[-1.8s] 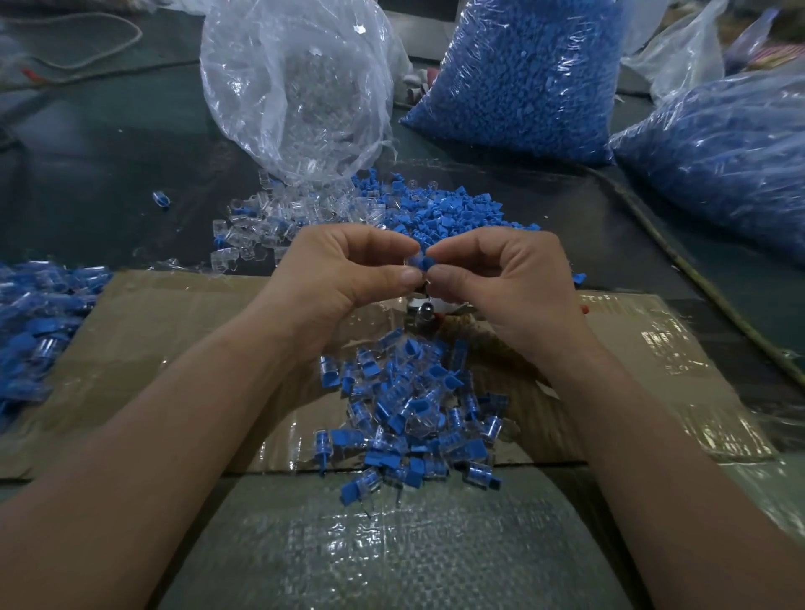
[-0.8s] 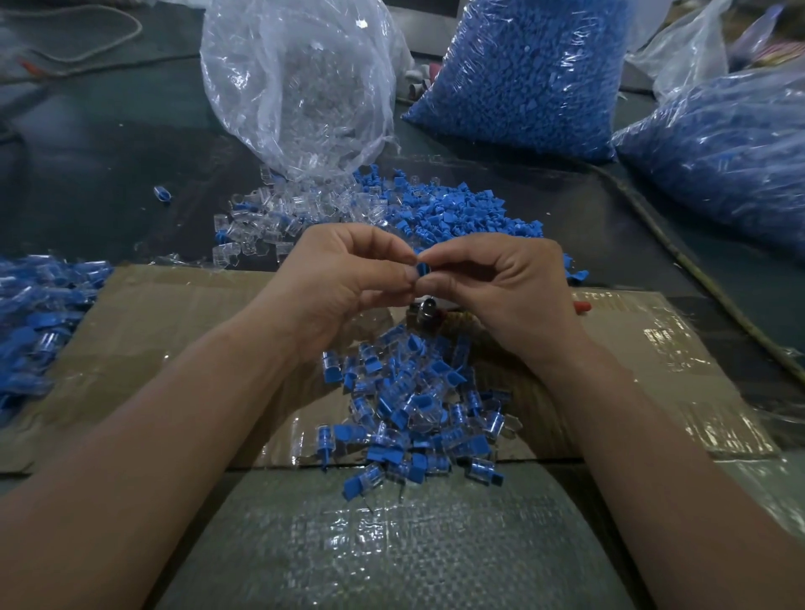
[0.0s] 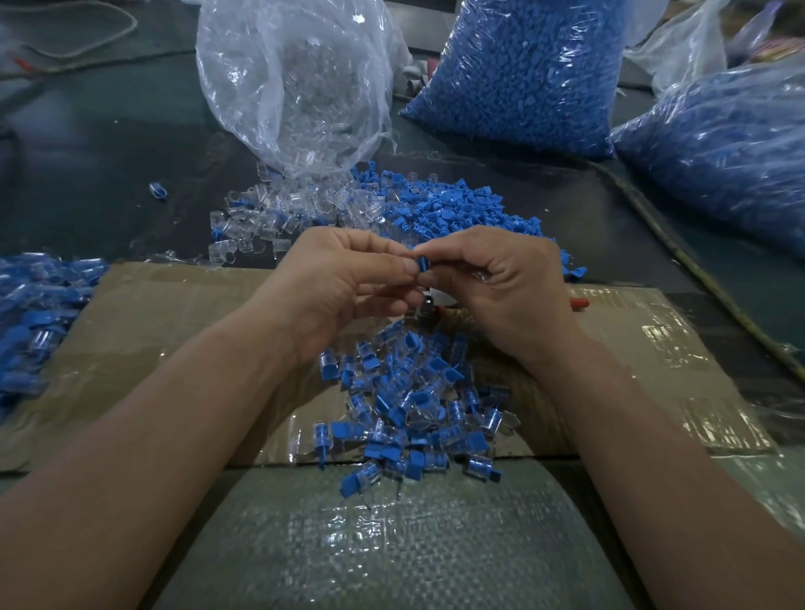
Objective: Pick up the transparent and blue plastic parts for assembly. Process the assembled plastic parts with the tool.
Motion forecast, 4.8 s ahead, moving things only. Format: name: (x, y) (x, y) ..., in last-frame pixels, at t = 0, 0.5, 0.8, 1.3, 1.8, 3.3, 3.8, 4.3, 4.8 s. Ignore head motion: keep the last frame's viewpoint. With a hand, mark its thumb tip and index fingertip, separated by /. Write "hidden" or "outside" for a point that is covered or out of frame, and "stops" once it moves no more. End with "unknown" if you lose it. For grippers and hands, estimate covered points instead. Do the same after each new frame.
metal pliers with taped handles: (431, 309) (431, 309) (431, 309) (449, 307) (455, 300) (445, 252) stops
blue and clear plastic assembly: (423, 263) (420, 266) (418, 269) (399, 252) (398, 247) (395, 231) stops
left hand: (419, 282)/(416, 270) (417, 280)/(417, 271) (416, 284)/(412, 276) (399, 263)/(394, 255) (399, 255)/(392, 250) (392, 242)/(392, 234) (392, 239)/(393, 233) (386, 238)/(386, 234) (385, 236)/(385, 232)
right hand: (418, 267)/(408, 237) (418, 266)/(408, 236) (414, 272)/(404, 238) (486, 344)/(465, 281) (479, 327)/(471, 303) (441, 280)/(465, 271) (438, 277)/(456, 275) (436, 277)/(449, 274) (442, 274)/(458, 271)

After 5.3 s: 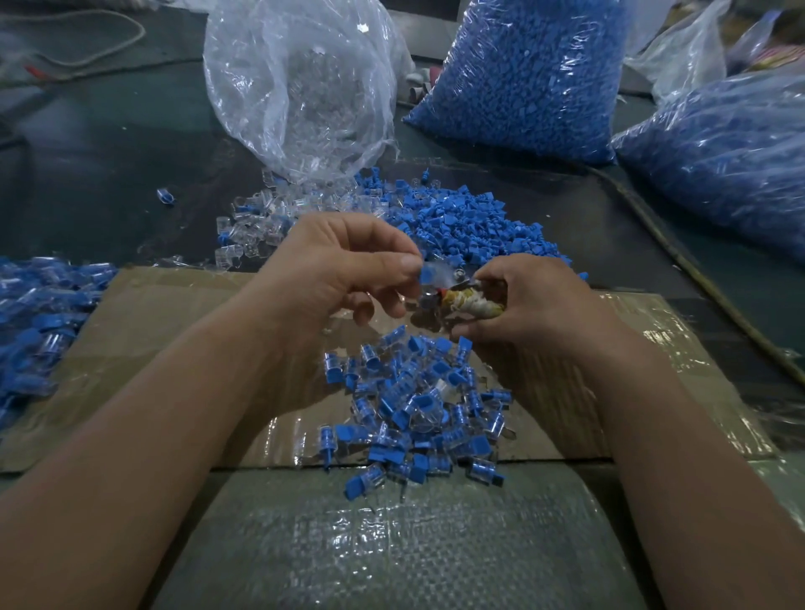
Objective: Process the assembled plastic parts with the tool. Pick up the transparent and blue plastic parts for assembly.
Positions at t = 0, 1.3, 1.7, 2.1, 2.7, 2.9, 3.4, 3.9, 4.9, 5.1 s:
small clear plastic housing: hidden hidden hidden hidden (366, 230) (403, 248) (426, 262) (425, 271) hidden hidden
left hand: (419, 274)/(421, 272) (351, 258)/(351, 227) (342, 246)/(346, 245) (334, 247)/(349, 225) (354, 240)/(369, 224) (391, 257)/(404, 244) (416, 271)/(429, 264) (420, 270)/(429, 272) (427, 275)/(422, 267) (426, 275)/(421, 267)
right hand: (442, 329)/(466, 293) (482, 261)/(493, 267) (513, 242)/(513, 248) (480, 269)/(476, 260) (486, 242)/(477, 231) (462, 242)/(469, 229) (434, 252)/(439, 235) (426, 266)/(433, 249) (414, 266)/(416, 250) (416, 265)/(415, 226)

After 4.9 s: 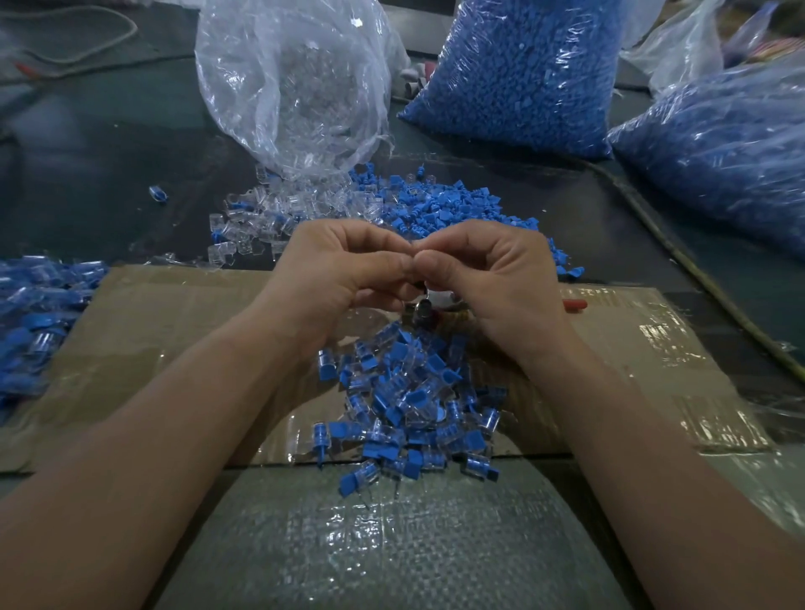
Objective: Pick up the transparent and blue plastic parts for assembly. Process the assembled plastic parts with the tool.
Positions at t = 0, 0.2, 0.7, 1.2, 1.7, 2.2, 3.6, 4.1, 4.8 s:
metal pliers with taped handles: (431, 308) (431, 308) (431, 308) (431, 308) (431, 308) (445, 308) (440, 240) (436, 246) (428, 248)
small clear plastic housing: hidden hidden (415, 261) (415, 261) (402, 255) (395, 250) (392, 230) (391, 231) (385, 235)
small blue plastic insert: hidden hidden (421, 260) (423, 260) (408, 253) (400, 248) (387, 225) (388, 226) (381, 230)
left hand: (420, 270)/(416, 262) (419, 270)/(415, 262) (416, 272)/(417, 263) (413, 275)/(418, 266) (407, 269)/(397, 258) (396, 258)/(389, 251) (382, 233)/(383, 227) (385, 236)/(387, 228) (378, 233)/(382, 230)
right hand: (408, 261)/(409, 245) (409, 260)/(408, 221) (407, 273)/(407, 226) (414, 272)/(415, 220) (441, 269)/(438, 234) (476, 369)/(458, 291) (443, 267)/(459, 257) (439, 275)/(455, 262) (437, 276)/(444, 267)

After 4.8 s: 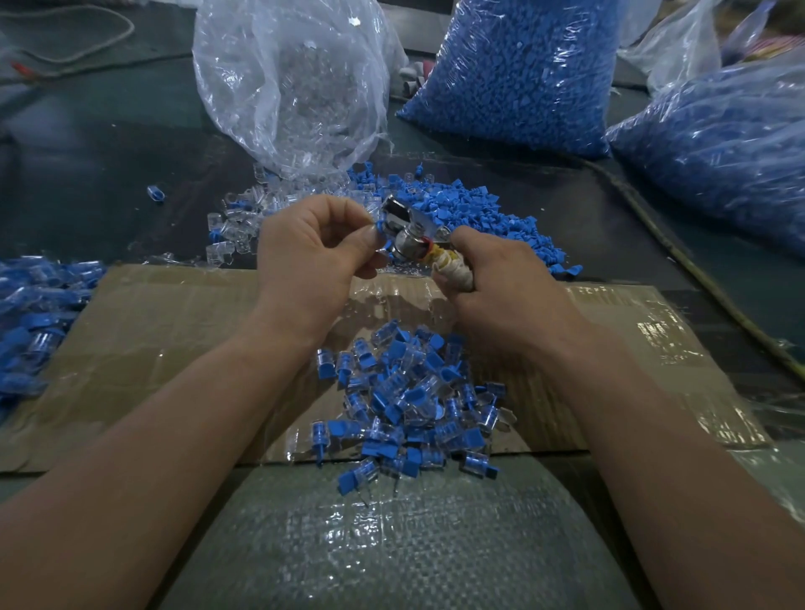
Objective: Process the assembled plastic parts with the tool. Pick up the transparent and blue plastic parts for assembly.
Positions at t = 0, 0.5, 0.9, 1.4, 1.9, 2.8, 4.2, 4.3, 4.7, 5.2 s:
metal pliers with taped handles: (426, 247) (424, 247) (425, 247) (439, 256) (452, 289) (460, 303) stops
small clear plastic housing: (384, 234) (382, 234) (383, 235) (365, 219) hidden hidden hidden hidden hidden hidden
small blue plastic insert: (380, 229) (378, 229) (379, 230) (362, 214) hidden hidden hidden hidden hidden hidden
small clear plastic housing: hidden hidden hidden hidden hidden hidden hidden hidden (381, 240) (413, 255)
small blue plastic insert: hidden hidden hidden hidden hidden hidden hidden hidden (452, 233) (423, 244)
left hand: (377, 231)/(380, 228) (371, 235)/(375, 229) (373, 235)/(377, 230) (355, 222)/(357, 215) (429, 317)/(433, 313) (363, 260)/(360, 199) (365, 241)/(372, 234) (357, 226)/(368, 217) (376, 250)/(385, 225) (402, 261)/(417, 248)
right hand: (436, 274)/(442, 265) (434, 277)/(432, 265) (435, 275)/(441, 264) (450, 285)/(450, 266) (436, 325)/(454, 275) (468, 269)/(480, 274) (464, 257)/(458, 256) (473, 239)/(466, 240) (450, 225)/(443, 219) (423, 242)/(422, 228)

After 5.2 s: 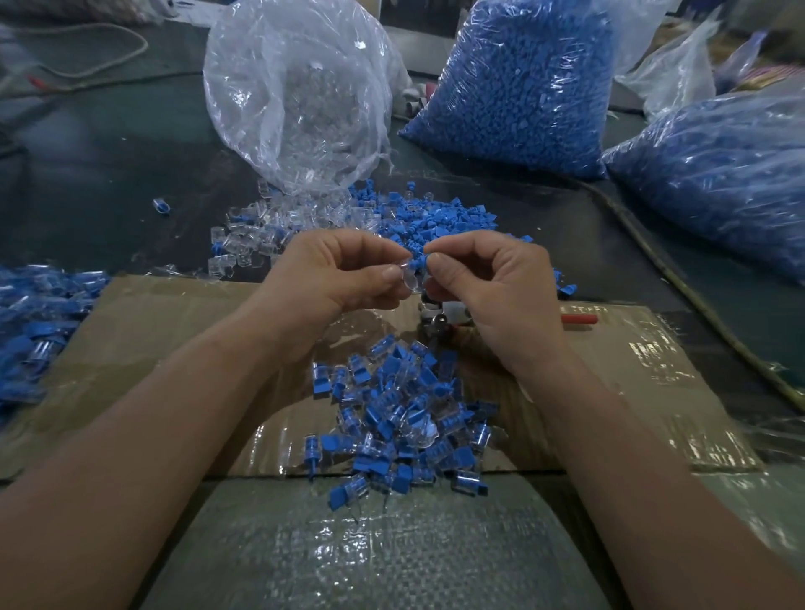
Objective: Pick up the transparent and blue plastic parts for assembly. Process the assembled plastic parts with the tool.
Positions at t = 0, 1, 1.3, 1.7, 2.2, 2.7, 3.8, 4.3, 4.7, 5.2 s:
metal pliers with taped handles: (448, 319) (448, 319) (448, 319) (448, 319) (448, 319) (448, 319) (459, 287) (451, 259) (435, 268) (431, 267)
small clear plastic housing: (409, 274) (403, 271) (410, 274) (402, 288) (407, 285) (402, 278) (383, 264) (382, 252) stops
small blue plastic insert: (419, 263) (413, 276) (414, 273) (407, 286) (413, 284) (407, 274) (386, 259) (383, 246) stops
left hand: (398, 280)/(413, 268) (408, 276)/(400, 276) (409, 284)/(415, 267) (402, 297)/(403, 286) (409, 297)/(408, 286) (405, 291)/(405, 284) (383, 277)/(383, 267) (380, 258)/(376, 247) stops
right hand: (419, 261)/(418, 248) (410, 284)/(400, 252) (405, 287)/(414, 262) (396, 307)/(393, 278) (403, 295)/(399, 254) (410, 291)/(410, 251) (507, 321)/(496, 315) (453, 280)/(469, 276) (434, 289)/(447, 282) (433, 297)/(448, 297)

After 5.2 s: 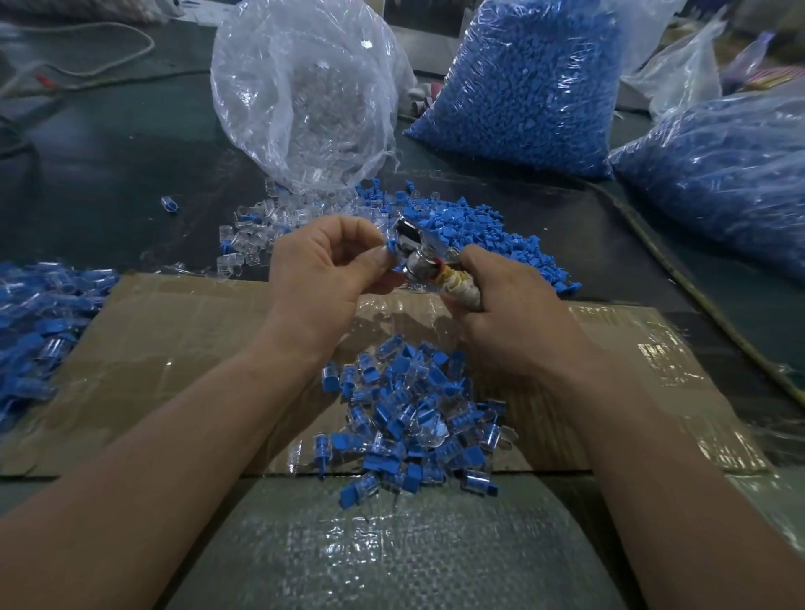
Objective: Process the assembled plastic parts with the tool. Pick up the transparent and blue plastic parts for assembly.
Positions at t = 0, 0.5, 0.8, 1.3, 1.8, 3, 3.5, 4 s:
metal pliers with taped handles: (439, 267) (433, 265) (456, 264) (464, 305) (461, 320) stops
small clear plastic housing: (395, 253) (391, 251) (383, 240) hidden hidden hidden hidden hidden
left hand: (389, 255)/(391, 244) (386, 255)/(388, 245) (375, 241)/(374, 235) (429, 334)/(431, 332) (332, 238)/(339, 226) (359, 258)/(372, 241) (380, 266)/(385, 265) (384, 279)/(384, 271)
right hand: (441, 296)/(457, 296) (438, 297)/(444, 283) (464, 293)/(470, 280) (450, 343)/(472, 297) (462, 351)/(467, 300) (524, 283)/(516, 248) (491, 277)/(478, 253) (478, 257)/(475, 246)

